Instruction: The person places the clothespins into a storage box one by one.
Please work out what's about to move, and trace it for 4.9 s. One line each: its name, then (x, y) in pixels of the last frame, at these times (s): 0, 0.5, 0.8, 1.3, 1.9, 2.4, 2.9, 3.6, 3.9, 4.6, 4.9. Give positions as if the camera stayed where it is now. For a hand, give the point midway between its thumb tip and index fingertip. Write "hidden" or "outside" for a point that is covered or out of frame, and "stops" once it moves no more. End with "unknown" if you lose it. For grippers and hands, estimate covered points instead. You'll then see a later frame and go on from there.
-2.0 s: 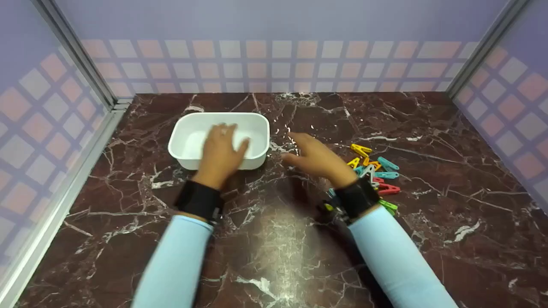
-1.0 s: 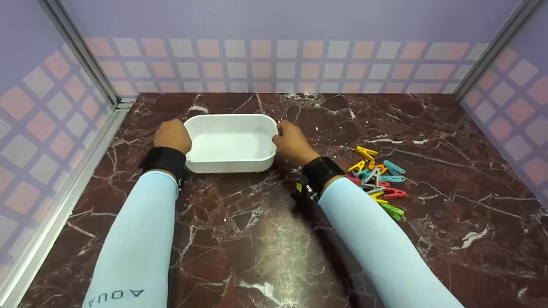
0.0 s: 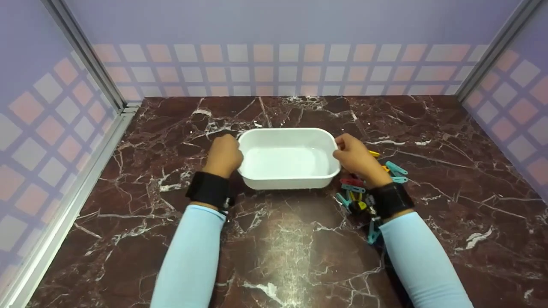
white plastic storage box: (288, 158) (303, 162) (303, 162) (303, 162) (297, 172) (297, 187) (299, 179) (301, 179) (304, 184) (304, 189) (300, 190)
left hand: (231, 150) (248, 155) (248, 155) (249, 150) (247, 148) (253, 148) (250, 145) (258, 156) (263, 160) (262, 163) (261, 164)
right hand: (331, 146) (345, 150) (345, 151) (345, 150) (342, 145) (324, 161) (329, 164) (327, 164) (332, 167) (334, 172) (330, 173)

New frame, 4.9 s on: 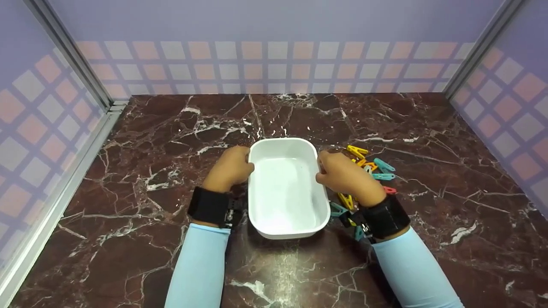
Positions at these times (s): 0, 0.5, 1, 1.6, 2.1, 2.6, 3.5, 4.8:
red clothespin: (344, 181) (344, 181) (344, 181) (344, 181) (344, 181) (340, 179) (337, 174) (313, 163)
right hand: (318, 170) (318, 171) (318, 171) (325, 167) (335, 174) (334, 177) (331, 176) (306, 163)

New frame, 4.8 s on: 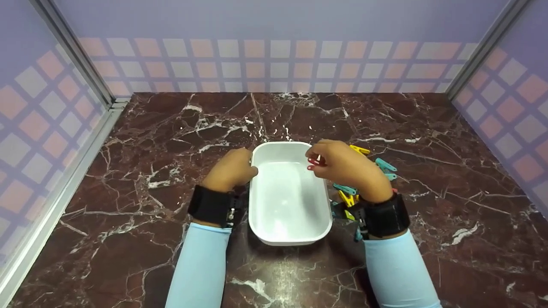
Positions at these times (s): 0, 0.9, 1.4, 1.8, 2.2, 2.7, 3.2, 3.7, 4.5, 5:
white plastic storage box: (289, 193) (296, 200) (297, 201) (297, 201) (298, 201) (298, 201) (300, 201) (296, 203) stops
red clothespin: (315, 163) (302, 172) (295, 184) (295, 188) (298, 192) stops
teal clothespin: (344, 188) (344, 188) (344, 188) (344, 188) (344, 188) (344, 188) (344, 188) (344, 188) (337, 177) (332, 171)
left hand: (248, 167) (258, 163) stops
right hand: (308, 162) (295, 172) (293, 183) (291, 185) (285, 180) (299, 163) (333, 161) (339, 181) (323, 174) (323, 167)

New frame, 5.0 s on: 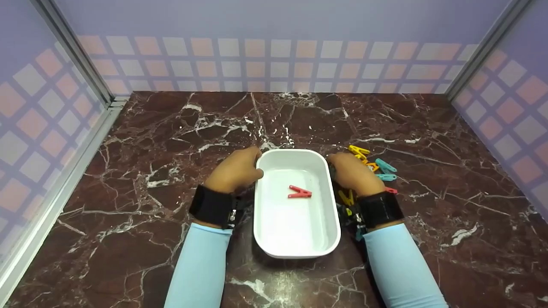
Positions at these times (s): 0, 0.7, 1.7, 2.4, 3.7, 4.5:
teal clothespin: (332, 171) (334, 168) (310, 163) (285, 184) (281, 193) (283, 194)
right hand: (323, 167) (329, 166) (310, 163) (285, 187) (286, 189) (285, 182)

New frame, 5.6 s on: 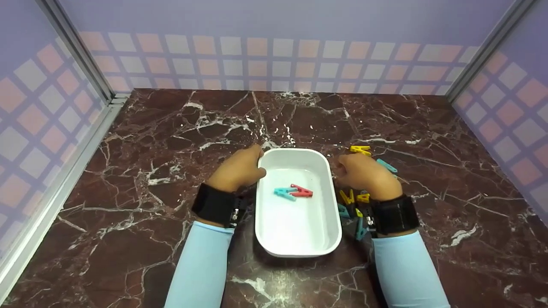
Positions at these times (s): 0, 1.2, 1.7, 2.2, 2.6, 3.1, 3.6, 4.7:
yellow clothespin: (347, 197) (347, 197) (343, 179) (340, 162) (312, 169) (288, 196) (291, 196) (300, 192)
right hand: (336, 172) (331, 181) (331, 174) (335, 165) (303, 171) (288, 189) (290, 187) (285, 183)

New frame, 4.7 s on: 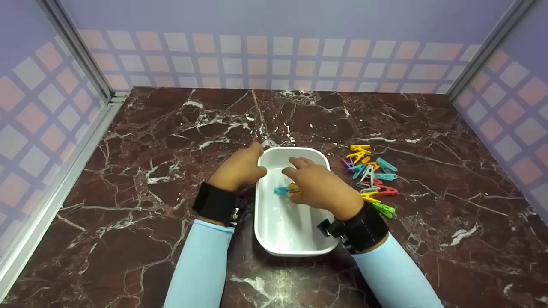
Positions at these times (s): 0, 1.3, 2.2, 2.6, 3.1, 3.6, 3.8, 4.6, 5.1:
gray clothespin: (367, 175) (367, 175) (362, 173) (362, 173) (359, 167) (342, 161) (331, 162) (302, 175) (296, 178)
right hand: (284, 182) (363, 167) (357, 169) (358, 172) (359, 166) (340, 160) (330, 161) (297, 174) (293, 176)

